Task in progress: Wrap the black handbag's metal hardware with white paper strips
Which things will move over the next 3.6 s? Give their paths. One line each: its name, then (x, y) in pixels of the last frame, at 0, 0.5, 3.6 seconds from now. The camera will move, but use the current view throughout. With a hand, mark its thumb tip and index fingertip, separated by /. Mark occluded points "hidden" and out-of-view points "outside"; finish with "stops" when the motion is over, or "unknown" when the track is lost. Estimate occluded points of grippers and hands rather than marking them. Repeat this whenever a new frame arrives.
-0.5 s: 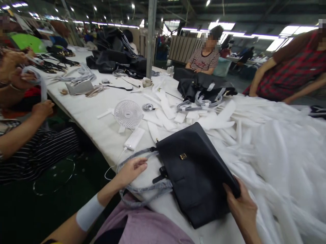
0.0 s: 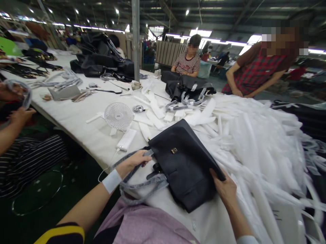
black handbag with gold clasp: (186, 165) (192, 161) (196, 162)
left hand: (153, 157)/(150, 158) (136, 139)/(136, 136) (172, 144)/(172, 140)
right hand: (212, 168)/(215, 165) (218, 164)/(219, 168) (248, 118)/(230, 122)

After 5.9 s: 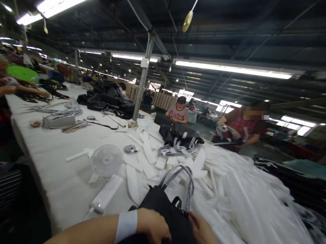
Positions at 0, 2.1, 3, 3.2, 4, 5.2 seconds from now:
black handbag with gold clasp: (166, 217) (172, 243) outside outside outside (170, 243)
white paper strip: hidden (133, 220) outside outside outside outside
left hand: outside (144, 219)/(141, 231) outside outside outside outside
right hand: (188, 213)/(184, 219) (166, 242)/(166, 238) outside outside (164, 240)/(169, 240) (165, 232)/outside

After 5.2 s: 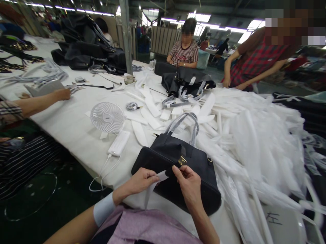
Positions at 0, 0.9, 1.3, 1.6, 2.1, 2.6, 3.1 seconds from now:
black handbag with gold clasp: (178, 171) (181, 174) (179, 173) (179, 172) (181, 172) (178, 178) (178, 186)
white paper strip: (151, 186) (143, 186) (143, 187) (145, 184) (151, 181) (139, 186) (138, 188)
left hand: (160, 177)/(157, 185) (161, 176)/(158, 184) (159, 180)/(159, 182) (162, 178)/(164, 180) (171, 176)/(168, 184) (158, 182)/(157, 184) (160, 184)/(158, 188)
right hand: (173, 165)/(177, 172) (172, 153)/(171, 157) (170, 158)/(168, 162) (169, 158)/(168, 165) (179, 149)/(176, 153) (179, 156)/(181, 152) (173, 173)/(183, 166)

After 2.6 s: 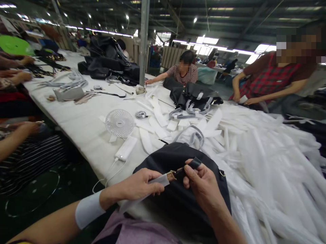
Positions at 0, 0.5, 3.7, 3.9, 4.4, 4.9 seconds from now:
black handbag with gold clasp: (183, 186) (183, 194) hidden hidden (200, 167) (212, 161)
white paper strip: (145, 190) (145, 192) hidden hidden (166, 181) (180, 161)
right hand: (186, 165)/(187, 162) (180, 180)/(188, 175) unknown

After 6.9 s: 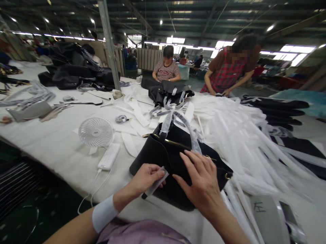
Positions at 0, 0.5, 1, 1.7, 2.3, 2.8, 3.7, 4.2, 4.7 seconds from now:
black handbag with gold clasp: (179, 169) (179, 168) (179, 171) (164, 188) (158, 203) (185, 204) (180, 190) stops
white paper strip: (157, 182) (159, 184) (145, 196) hidden hidden hidden (137, 179) (162, 171) (161, 171)
left hand: (168, 171)/(165, 178) (173, 169)/(170, 175) (170, 174)/(163, 181) (163, 178)/(160, 180) (133, 201)/(130, 200) unknown
right hand: (178, 172)/(177, 162) (172, 171)/(168, 174) (212, 143)/(211, 141) (168, 196)/(153, 189) (159, 186)/(156, 190) (133, 196)/(132, 169) (157, 186)/(155, 176) (171, 177)/(173, 173) (168, 166)/(167, 167)

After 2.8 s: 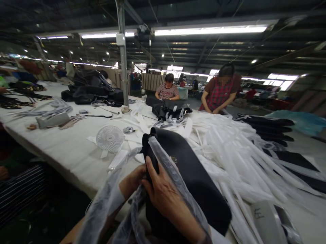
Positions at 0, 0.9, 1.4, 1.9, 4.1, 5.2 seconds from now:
black handbag with gold clasp: (186, 186) (182, 192) (182, 193) (182, 193) (182, 193) (181, 177)
white paper strip: hidden (144, 178) (166, 174) (164, 173) (170, 172) (165, 169)
right hand: (147, 178)/(147, 157) (161, 186)/(159, 179) (174, 178)/(175, 177) (171, 168)/(170, 171) (181, 175)/(176, 169) (193, 170)/(202, 169)

